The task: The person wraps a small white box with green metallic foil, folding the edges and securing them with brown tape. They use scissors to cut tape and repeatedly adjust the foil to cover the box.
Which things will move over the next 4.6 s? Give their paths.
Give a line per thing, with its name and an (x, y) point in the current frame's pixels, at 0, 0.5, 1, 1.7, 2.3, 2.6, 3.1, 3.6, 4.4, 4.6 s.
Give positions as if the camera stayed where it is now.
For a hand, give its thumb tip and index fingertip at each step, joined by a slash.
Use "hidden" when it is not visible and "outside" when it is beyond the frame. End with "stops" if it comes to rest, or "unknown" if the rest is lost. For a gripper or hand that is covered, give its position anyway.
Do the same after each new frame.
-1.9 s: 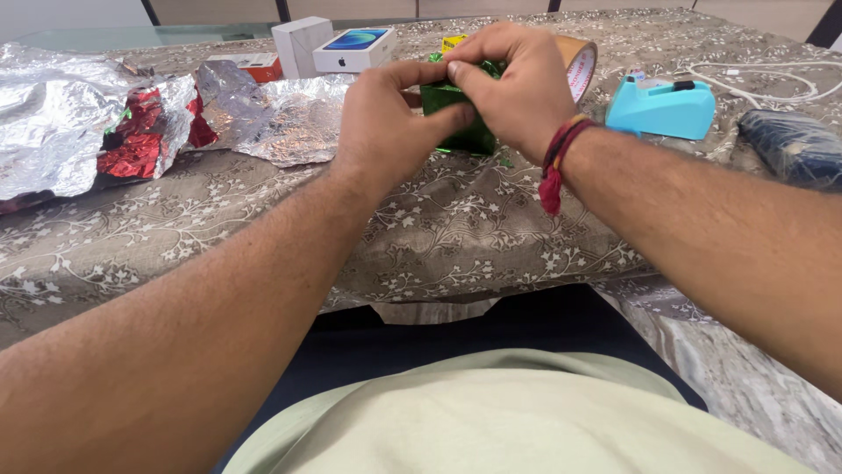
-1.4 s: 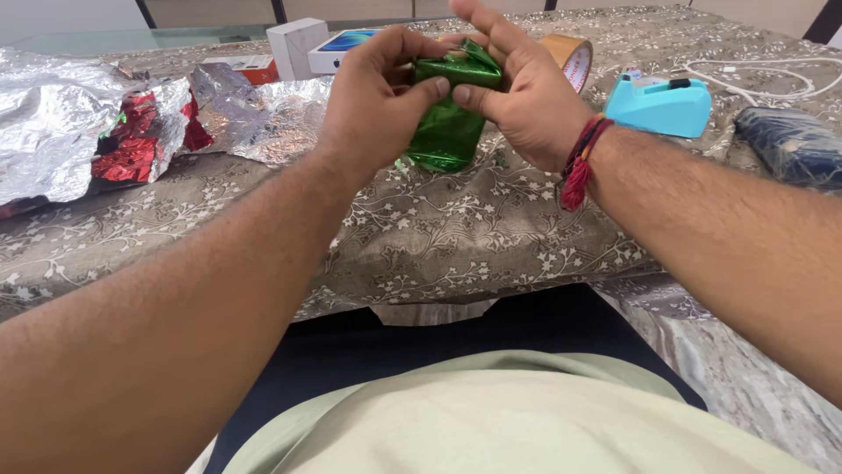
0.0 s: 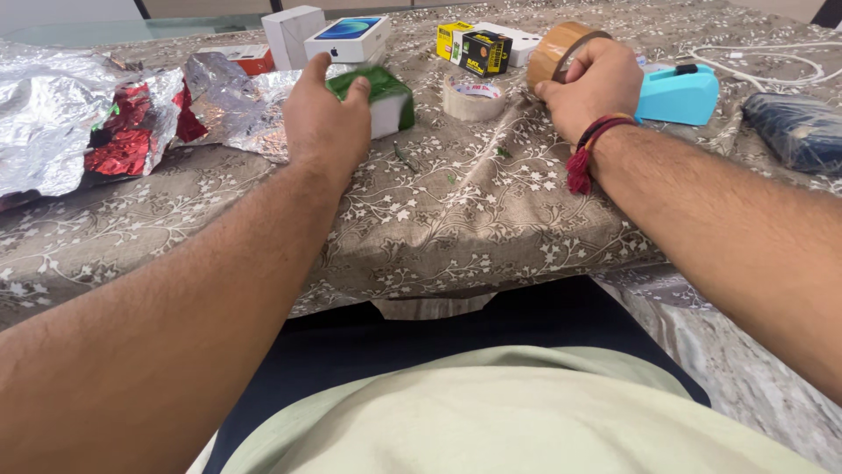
small box wrapped in green foil: (378, 103) (337, 60) stops
brown tape roll: (566, 59) (508, 37) (497, 42) (504, 54) (491, 45) (426, 79) (423, 96) (422, 90) (425, 78) (420, 84)
blue-handled scissors: hidden (621, 123) (621, 123) (621, 123) (621, 123) (621, 123) (615, 129) (611, 133) (488, 122) (483, 125)
left hand: (361, 84)/(324, 54) (459, 74)/(456, 93) (456, 75)/(463, 83) (453, 76)/(458, 85) (402, 58)/(410, 95) (405, 96)/(393, 33) (410, 122)/(385, 49) (396, 118)/(398, 79) (374, 99)/(365, 95) (365, 91)/(369, 95)
right hand: (545, 85)/(577, 87) (496, 93)/(540, 96) (488, 106)/(515, 105) (494, 113)/(515, 109) (486, 102)/(523, 99) (458, 118)/(489, 111) (547, 95)/(555, 95) (615, 132)/(610, 115) (485, 124)/(481, 120) (473, 131)/(470, 129)

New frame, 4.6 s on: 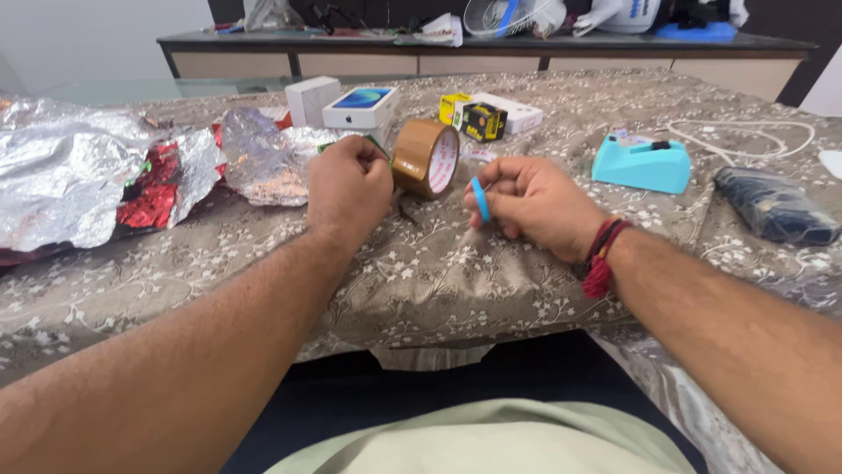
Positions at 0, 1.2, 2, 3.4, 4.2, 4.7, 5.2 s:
brown tape roll: (425, 158) (422, 165) (426, 159) (432, 165) (437, 163) (444, 168) (444, 168)
blue-handled scissors: (480, 199) (463, 205) (452, 198) (443, 203) (442, 194) (503, 194) (560, 184)
left hand: (376, 161)/(379, 164) (396, 176)/(388, 169) (395, 178)/(394, 167) (400, 184)/(397, 170) (403, 187)/(401, 174) (403, 192)/(381, 161) (406, 185)/(389, 163)
right hand: (472, 199)/(469, 196) (463, 177)/(465, 232) (452, 172)/(452, 222) (444, 192)/(441, 218) (440, 181)/(434, 208) (507, 191)/(493, 195) (559, 179)/(564, 176)

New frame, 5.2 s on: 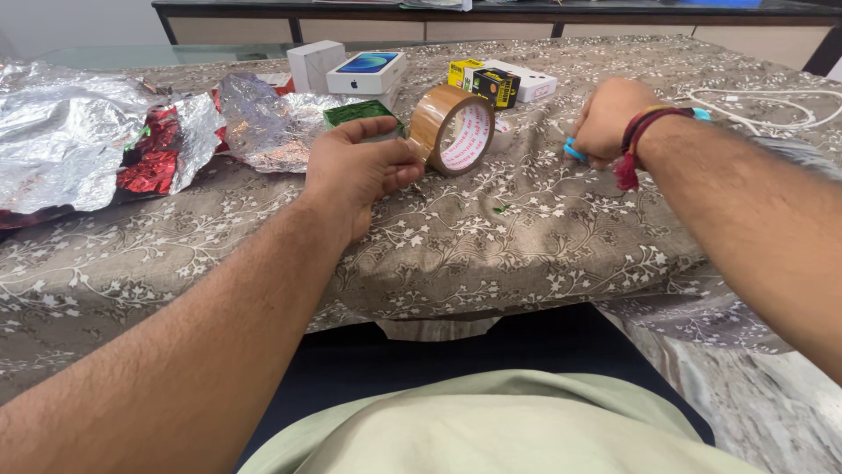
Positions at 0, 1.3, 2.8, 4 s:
brown tape roll: (451, 130) (496, 123) (521, 113) (521, 110)
right hand: (574, 145)/(578, 143) (524, 108)/(529, 102) (550, 108)/(553, 40) (525, 98)/(520, 76)

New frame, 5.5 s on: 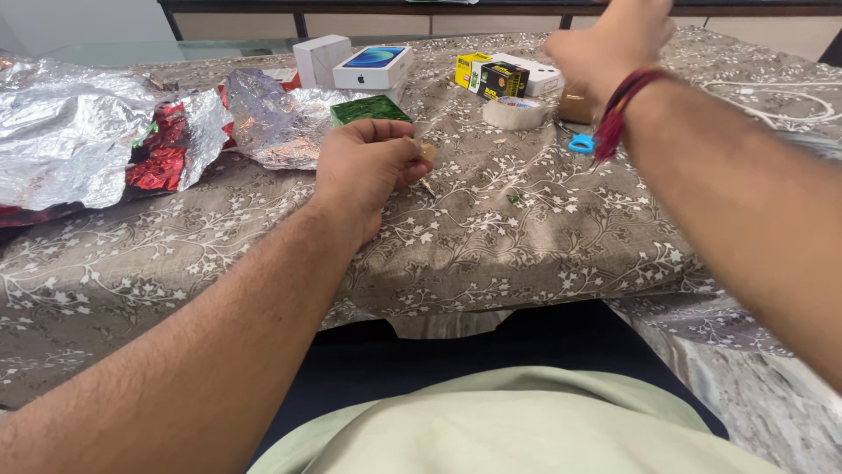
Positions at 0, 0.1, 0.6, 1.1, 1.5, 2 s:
small box wrapped in green foil: (370, 112) (370, 112) (370, 112) (397, 100) (400, 86) (414, 55)
small piece of brown tape: (426, 151) (430, 150) (423, 125) (452, 101) (440, 73) (456, 42)
small silver foil sheet: (279, 122) (279, 122) (279, 122) (279, 122) (279, 122) (365, 149)
left hand: (418, 148)/(412, 134) (419, 145)/(413, 133) (415, 125)/(402, 114) (359, 160)/(390, 124) (395, 159)/(406, 96) (427, 113)/(415, 39)
right hand: (554, 41)/(594, 2) (516, 62)/(530, 43) (436, 119)/(428, 124) (465, 107)/(463, 97) (458, 128)/(448, 75) (451, 93)/(465, 51)

